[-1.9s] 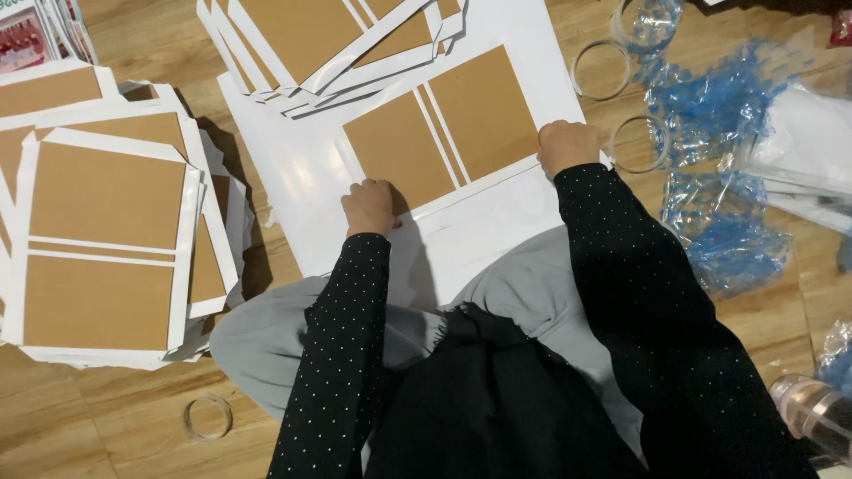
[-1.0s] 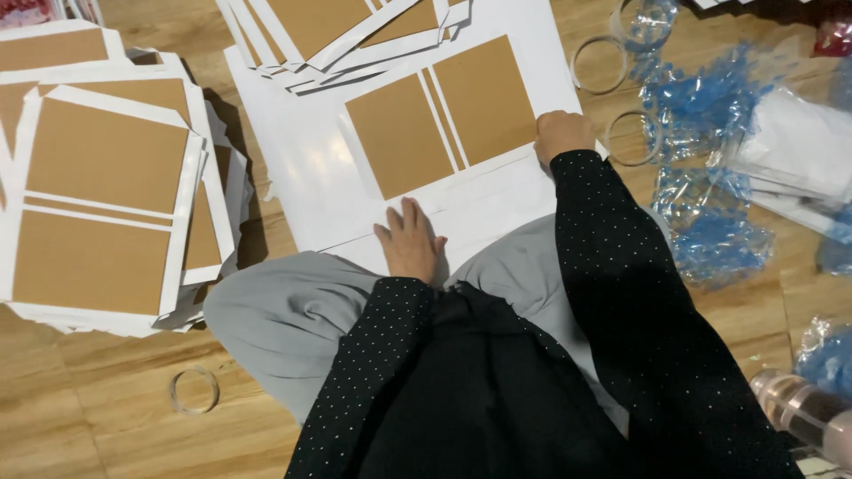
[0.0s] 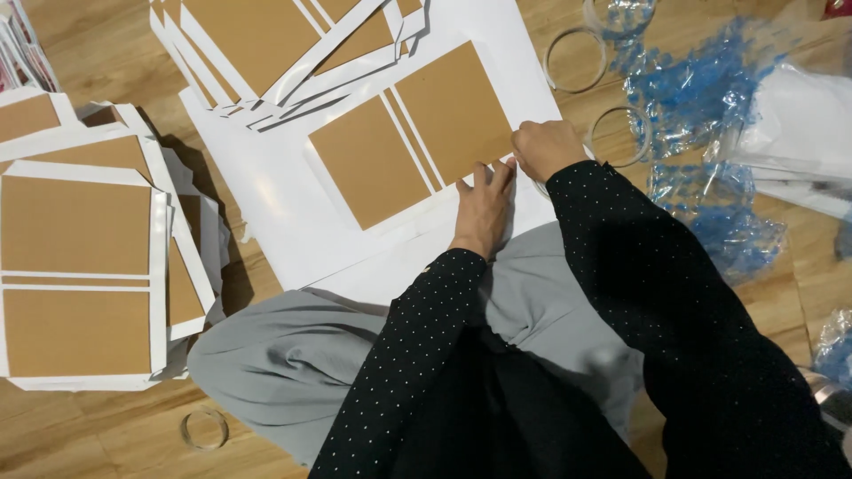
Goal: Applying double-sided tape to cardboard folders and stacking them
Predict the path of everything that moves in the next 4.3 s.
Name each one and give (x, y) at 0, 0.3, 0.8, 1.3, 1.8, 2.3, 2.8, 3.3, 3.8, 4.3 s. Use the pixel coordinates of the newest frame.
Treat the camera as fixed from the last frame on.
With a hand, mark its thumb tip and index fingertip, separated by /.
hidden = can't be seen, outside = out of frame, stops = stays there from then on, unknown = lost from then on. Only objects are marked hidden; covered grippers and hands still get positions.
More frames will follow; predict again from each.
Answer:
brown cardboard folder with white edges: (413, 138) (413, 142) (410, 154) (404, 163) (403, 186) (399, 193) (354, 140) (360, 153) (361, 136) (361, 136)
white double-sided tape roll: (558, 174) (582, 155) (577, 167) (532, 214) (530, 224) (543, 213) (526, 218) (497, 218) (415, 260) (413, 258)
left hand: (495, 197)/(512, 162) (504, 204)/(504, 173) (515, 211)/(506, 161) (403, 229)/(361, 224) (360, 244)/(352, 241) (356, 263)/(322, 267) (217, 83)/(174, 56) (401, 252)/(395, 206) (373, 244)/(368, 234) (371, 240)/(368, 230)
right hand: (523, 155)/(525, 151) (524, 146)/(521, 154) (577, 92)/(583, 96) (477, 176)/(512, 132) (474, 205)/(512, 177) (473, 201)/(512, 190) (495, 168)/(510, 183) (484, 184)/(479, 184) (383, 239)/(387, 235) (381, 233)/(386, 229)

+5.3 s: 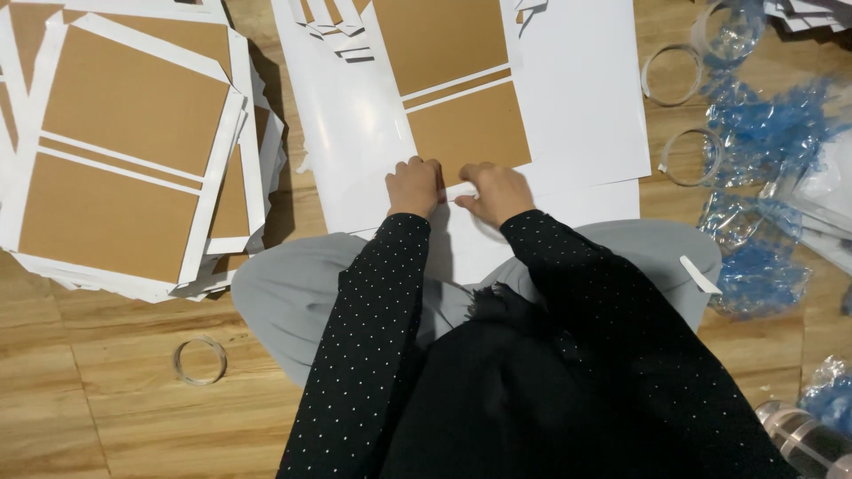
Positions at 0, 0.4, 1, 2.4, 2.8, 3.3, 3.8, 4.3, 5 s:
brown cardboard folder with white edges: (457, 88) (461, 87) (461, 88) (461, 86) (459, 84) (458, 84) (461, 88) (459, 91) (470, 111)
white double-sided tape roll: (490, 213) (571, 194) (566, 195) (558, 200) (559, 190) (577, 158) (558, 198) (565, 196) (547, 247)
left hand: (433, 191)/(436, 181) (440, 196)/(434, 173) (443, 197)/(436, 185) (503, 196)/(518, 172) (505, 199)/(524, 169) (502, 206)/(523, 168) (409, 124)/(378, 96) (425, 121)/(384, 97) (547, 251)/(539, 186)
right hand: (462, 199)/(463, 178) (534, 177)/(544, 173) (538, 165)/(543, 164) (535, 169)/(539, 169) (530, 168)/(533, 161) (570, 74)/(588, 78) (524, 153)/(560, 138) (527, 150)/(570, 135) (575, 214)/(586, 168)

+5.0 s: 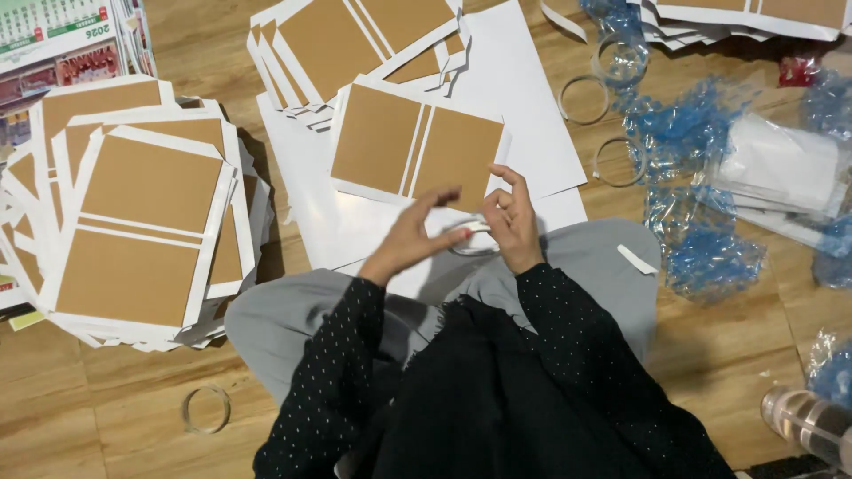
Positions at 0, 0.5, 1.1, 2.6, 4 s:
brown cardboard folder with white edges: (418, 148) (418, 148) (418, 148) (447, 145) (442, 157)
white double-sided tape roll: (475, 238) (442, 281) (454, 278) (480, 247) (465, 243)
left hand: (471, 239)/(460, 190) (439, 281)/(418, 249) (387, 219)/(358, 194) (409, 226)/(392, 206) (379, 216)/(374, 208)
right hand: (488, 205)/(493, 169) (441, 269)/(441, 256) (420, 226)/(447, 204) (464, 218)/(467, 210) (444, 226)/(445, 220)

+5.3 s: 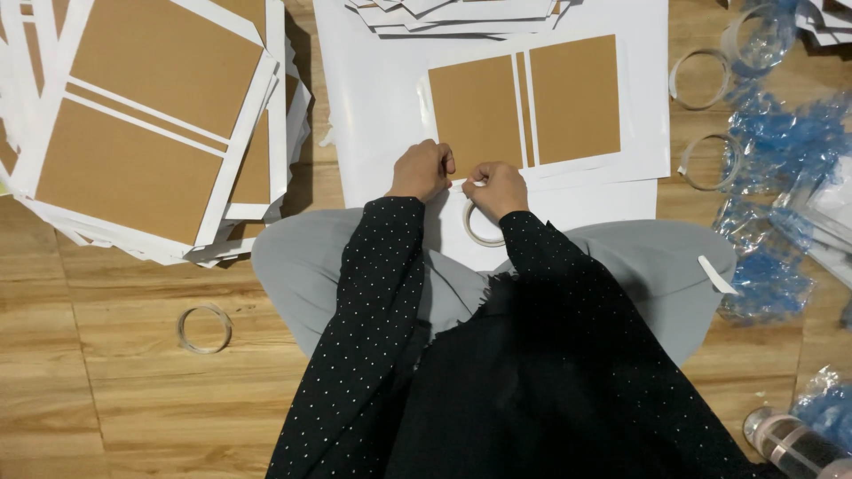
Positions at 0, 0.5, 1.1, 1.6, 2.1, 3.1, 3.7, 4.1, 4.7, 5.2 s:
white double-sided tape roll: (487, 221) (487, 221) (502, 209) (658, 177) (648, 188) (636, 192) (629, 198) (626, 194) (692, 143) (592, 213)
left hand: (448, 185)/(447, 173) (455, 188)/(449, 171) (452, 182)/(447, 154) (456, 185)/(446, 150) (457, 185)/(447, 160) (559, 178)/(570, 155) (484, 215)/(445, 191) (575, 196)/(597, 163) (572, 192)/(597, 158) (530, 214)/(536, 170)
right hand: (468, 186)/(469, 184) (467, 185)/(470, 183) (477, 189)/(488, 181) (624, 155)/(634, 150) (623, 157)/(629, 152) (628, 151)/(623, 156) (616, 160)/(615, 167) (613, 164)/(614, 164) (676, 92)/(699, 88) (598, 139)/(622, 143)

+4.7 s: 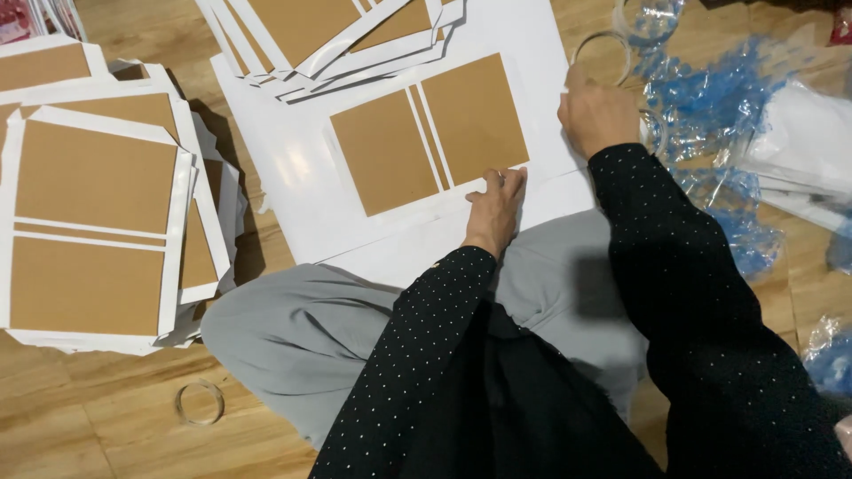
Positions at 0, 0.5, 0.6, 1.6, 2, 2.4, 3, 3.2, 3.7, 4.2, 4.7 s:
brown cardboard folder with white edges: (430, 137) (426, 146) (426, 146) (424, 152) (417, 158) (415, 154) (394, 168) (385, 171) (374, 146) (371, 117) (387, 137)
white double-sided tape roll: (594, 138) (524, 223) (523, 227) (527, 226) (520, 231) (521, 228) (516, 236) (513, 240) (523, 228) (520, 201) (474, 241)
left hand: (505, 205)/(517, 169) (460, 240)/(452, 199) (407, 226)/(379, 203) (375, 219)/(350, 208) (375, 235)/(342, 233) (370, 230)/(349, 231) (381, 221)/(376, 221) (378, 218)/(369, 215) (349, 220)/(348, 218) (270, 116)/(265, 101) (433, 240)/(425, 214)
right hand: (564, 95)/(582, 86) (504, 155)/(536, 150) (504, 166)/(540, 148) (501, 191)/(524, 159) (494, 193)/(518, 150) (493, 191)/(509, 156) (484, 203)/(485, 178) (475, 212)/(476, 189) (496, 177)/(523, 135) (543, 160)/(544, 141) (468, 215)/(460, 210)

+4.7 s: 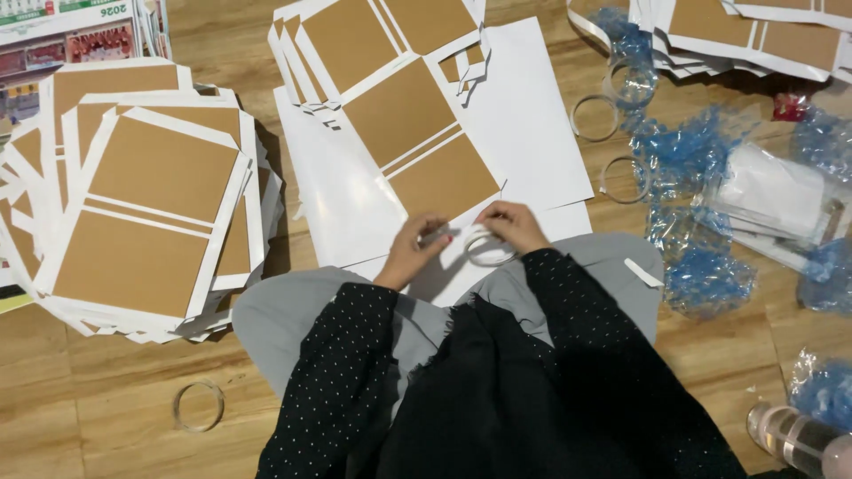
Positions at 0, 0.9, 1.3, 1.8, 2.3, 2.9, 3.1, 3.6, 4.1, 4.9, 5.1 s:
white double-sided tape roll: (489, 247) (473, 272) (488, 257) (489, 253) (469, 245) (470, 241) (470, 241) (470, 243) (469, 243) (471, 236) (495, 228)
left hand: (454, 239)/(447, 219) (451, 251)/(447, 249) (431, 237)/(426, 213) (427, 247)/(430, 219) (422, 232)/(424, 219) (421, 231)/(423, 218) (421, 231)/(423, 218) (421, 230)/(424, 218) (429, 233)/(424, 217) (432, 222)/(420, 205) (427, 231)/(419, 205)
right hand: (485, 224)/(477, 219) (456, 253)/(458, 249) (480, 225)/(480, 226) (468, 229)/(469, 228) (437, 228)/(442, 225) (439, 224)/(443, 224) (440, 226)/(442, 224) (441, 225)/(442, 225) (442, 221)/(442, 223) (438, 213)/(443, 198) (459, 210)/(468, 205)

